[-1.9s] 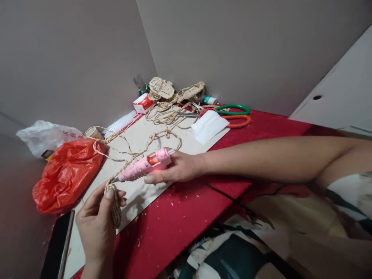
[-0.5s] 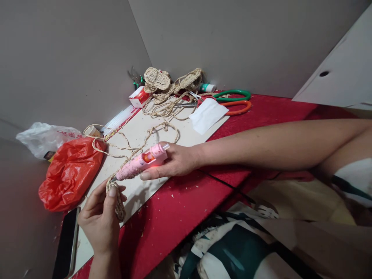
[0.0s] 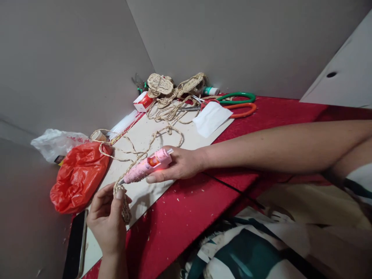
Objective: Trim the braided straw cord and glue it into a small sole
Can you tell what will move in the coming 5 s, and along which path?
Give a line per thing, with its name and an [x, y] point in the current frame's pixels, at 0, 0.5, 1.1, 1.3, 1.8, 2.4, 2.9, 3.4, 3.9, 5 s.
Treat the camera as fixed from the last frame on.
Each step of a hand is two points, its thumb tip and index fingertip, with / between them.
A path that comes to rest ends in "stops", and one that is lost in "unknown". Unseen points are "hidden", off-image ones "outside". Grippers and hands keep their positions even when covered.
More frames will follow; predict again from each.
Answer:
pink hot glue gun: [148, 166] [149, 167] [148, 167] [149, 167] [149, 168] [149, 171] [150, 174] [153, 183] [164, 212] [168, 213]
small coiled straw sole: [123, 204] [118, 204] [119, 207] [119, 206] [120, 204] [120, 202] [122, 203] [120, 201] [109, 203] [103, 213]
braided straw cord: [153, 139] [153, 139] [153, 139] [153, 139] [153, 139] [153, 139] [153, 139] [153, 139] [153, 139] [151, 151]
left hand: [120, 191]/[115, 186] [114, 190]/[109, 186] [113, 190]/[113, 185] [111, 190]/[113, 184] [113, 188]/[114, 183] [115, 188]/[115, 182] [116, 188]/[116, 182] [114, 188]/[113, 182] [102, 194]/[97, 188] [98, 201]/[93, 196]
right hand: [150, 185]/[136, 194] [150, 186]/[134, 195] [152, 188]/[138, 195] [151, 188]/[139, 196] [150, 190]/[148, 189] [152, 189]/[158, 187] [152, 191]/[168, 181] [161, 201]/[172, 188] [172, 212]/[154, 198] [120, 196]/[109, 196]

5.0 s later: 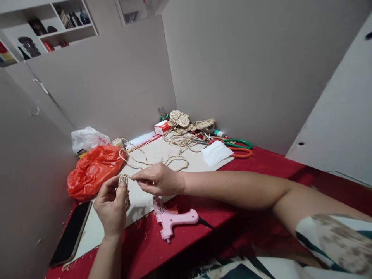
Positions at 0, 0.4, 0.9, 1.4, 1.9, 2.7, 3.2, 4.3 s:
small coiled straw sole: [125, 191] [125, 186] [130, 176] [135, 166] [136, 158] [137, 161] [134, 160] [134, 163]
left hand: [125, 180]/[121, 177] [123, 177]/[119, 175] [124, 166]/[122, 165] [128, 158]/[124, 158] [131, 159]/[129, 159] [138, 161]/[133, 163] [138, 161]/[134, 159] [135, 163]/[132, 158]
right hand: [140, 183]/[131, 181] [138, 190]/[128, 182] [140, 184]/[130, 169] [140, 180]/[133, 167] [143, 170]/[132, 153] [144, 172]/[133, 164] [145, 168]/[131, 158] [144, 171]/[137, 166]

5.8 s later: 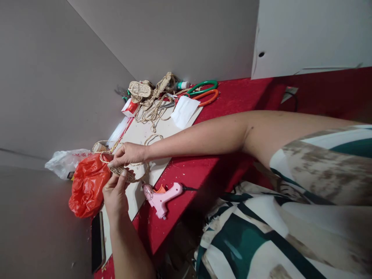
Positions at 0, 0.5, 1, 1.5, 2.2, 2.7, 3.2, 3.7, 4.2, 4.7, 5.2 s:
pink hot glue gun: [160, 199] [160, 199] [160, 199] [160, 199] [160, 199] [160, 199] [160, 199] [160, 199] [162, 204] [163, 197] [146, 151]
small coiled straw sole: [122, 172] [119, 172] [117, 178] [117, 170] [113, 172] [109, 192] [121, 193] [125, 196] [128, 201] [132, 197] [128, 201]
braided straw cord: [148, 142] [147, 141] [148, 141] [148, 140] [143, 164] [139, 171] [148, 171] [146, 171] [142, 164] stops
left hand: [126, 172]/[125, 169] [123, 172]/[122, 168] [114, 180]/[117, 177] [118, 174]/[118, 168] [117, 174]/[114, 177] [104, 181]/[98, 180] [100, 185]/[93, 186] [105, 185]/[106, 182] [123, 196]/[123, 190] [128, 202]/[127, 199] [129, 207]/[126, 206]
right hand: [107, 171]/[118, 169] [105, 152]/[112, 165] [119, 175]/[112, 178] [115, 171]/[117, 167] [117, 155]/[118, 158] [114, 169]/[123, 170] [123, 175]/[126, 172] [118, 163]/[130, 165] [170, 203]/[166, 190] [173, 191]/[166, 190] [145, 170]/[151, 161]

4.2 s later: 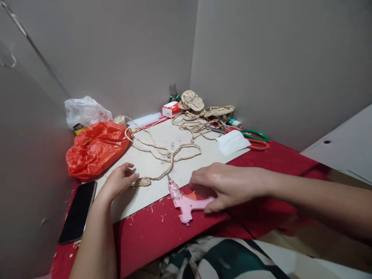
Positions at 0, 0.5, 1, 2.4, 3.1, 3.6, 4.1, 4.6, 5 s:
pink hot glue gun: [187, 204] [184, 198] [232, 148] [169, 126] [171, 136] [160, 156] [161, 152] [167, 145] [166, 159]
small coiled straw sole: [140, 182] [145, 181] [142, 182] hidden [144, 160] [151, 163] [152, 164] [147, 164] [132, 158]
left hand: [140, 175]/[136, 169] [140, 183]/[138, 179] [140, 188]/[137, 186] unknown
right hand: [207, 208]/[200, 193] [206, 198]/[194, 194] [217, 164]/[227, 159] [166, 128]/[157, 124] [164, 143]/[161, 144] [163, 162]/[167, 158] [167, 157]/[163, 155] [167, 151]/[171, 150] [168, 165]/[157, 163]

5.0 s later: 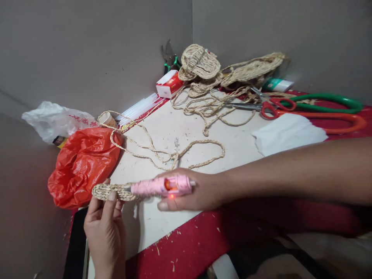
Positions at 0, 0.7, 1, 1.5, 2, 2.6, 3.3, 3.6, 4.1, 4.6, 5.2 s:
small coiled straw sole: [114, 192] [127, 193] [127, 192] [130, 190] [131, 190] [129, 190] [124, 188] [122, 188] [117, 190] [113, 190] [107, 191]
left hand: [115, 190]/[104, 179] [124, 190]/[118, 178] [124, 189]/[116, 176] [128, 187]/[119, 175] [128, 187]/[120, 175] [125, 190]/[117, 177] [122, 190]/[114, 181] [121, 190]/[112, 180] [115, 190]/[109, 183] [111, 191]/[105, 188] [106, 192]/[101, 187]
right hand: [163, 211]/[145, 209] [162, 205]/[175, 192] [161, 204]/[172, 192] [159, 203]/[171, 190] [160, 201]/[174, 190] [161, 201]/[175, 191] [160, 202]/[175, 192] [160, 201]/[176, 191] [161, 201]/[175, 191] [162, 201]/[177, 191] [162, 202]/[178, 191]

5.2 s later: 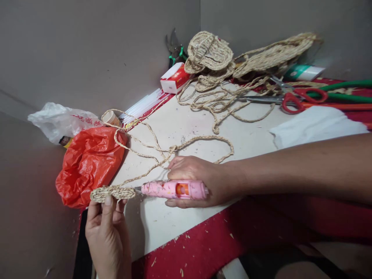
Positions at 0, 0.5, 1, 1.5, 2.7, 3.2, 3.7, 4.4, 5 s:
pink hot glue gun: [173, 189] [173, 192] [174, 196] [181, 212] [190, 221] stops
small coiled straw sole: [113, 194] [114, 192] [115, 192] [112, 198] [120, 208] [123, 207] [129, 206] [131, 198] [134, 205]
left hand: [111, 194]/[106, 190] [112, 193]/[106, 194] [115, 193]/[108, 191] [108, 198]/[100, 194] [119, 209]/[108, 203] [122, 210]/[107, 202] [129, 206]/[117, 199] [129, 208]/[117, 194] [141, 209]/[125, 199]
right hand: [170, 207]/[187, 195] [170, 209]/[188, 195] [172, 213]/[187, 199] [190, 216]/[187, 202] [151, 203]/[126, 206] [149, 207]/[127, 208] [148, 215]/[132, 206] [146, 204]/[134, 194] [146, 206]/[135, 198]

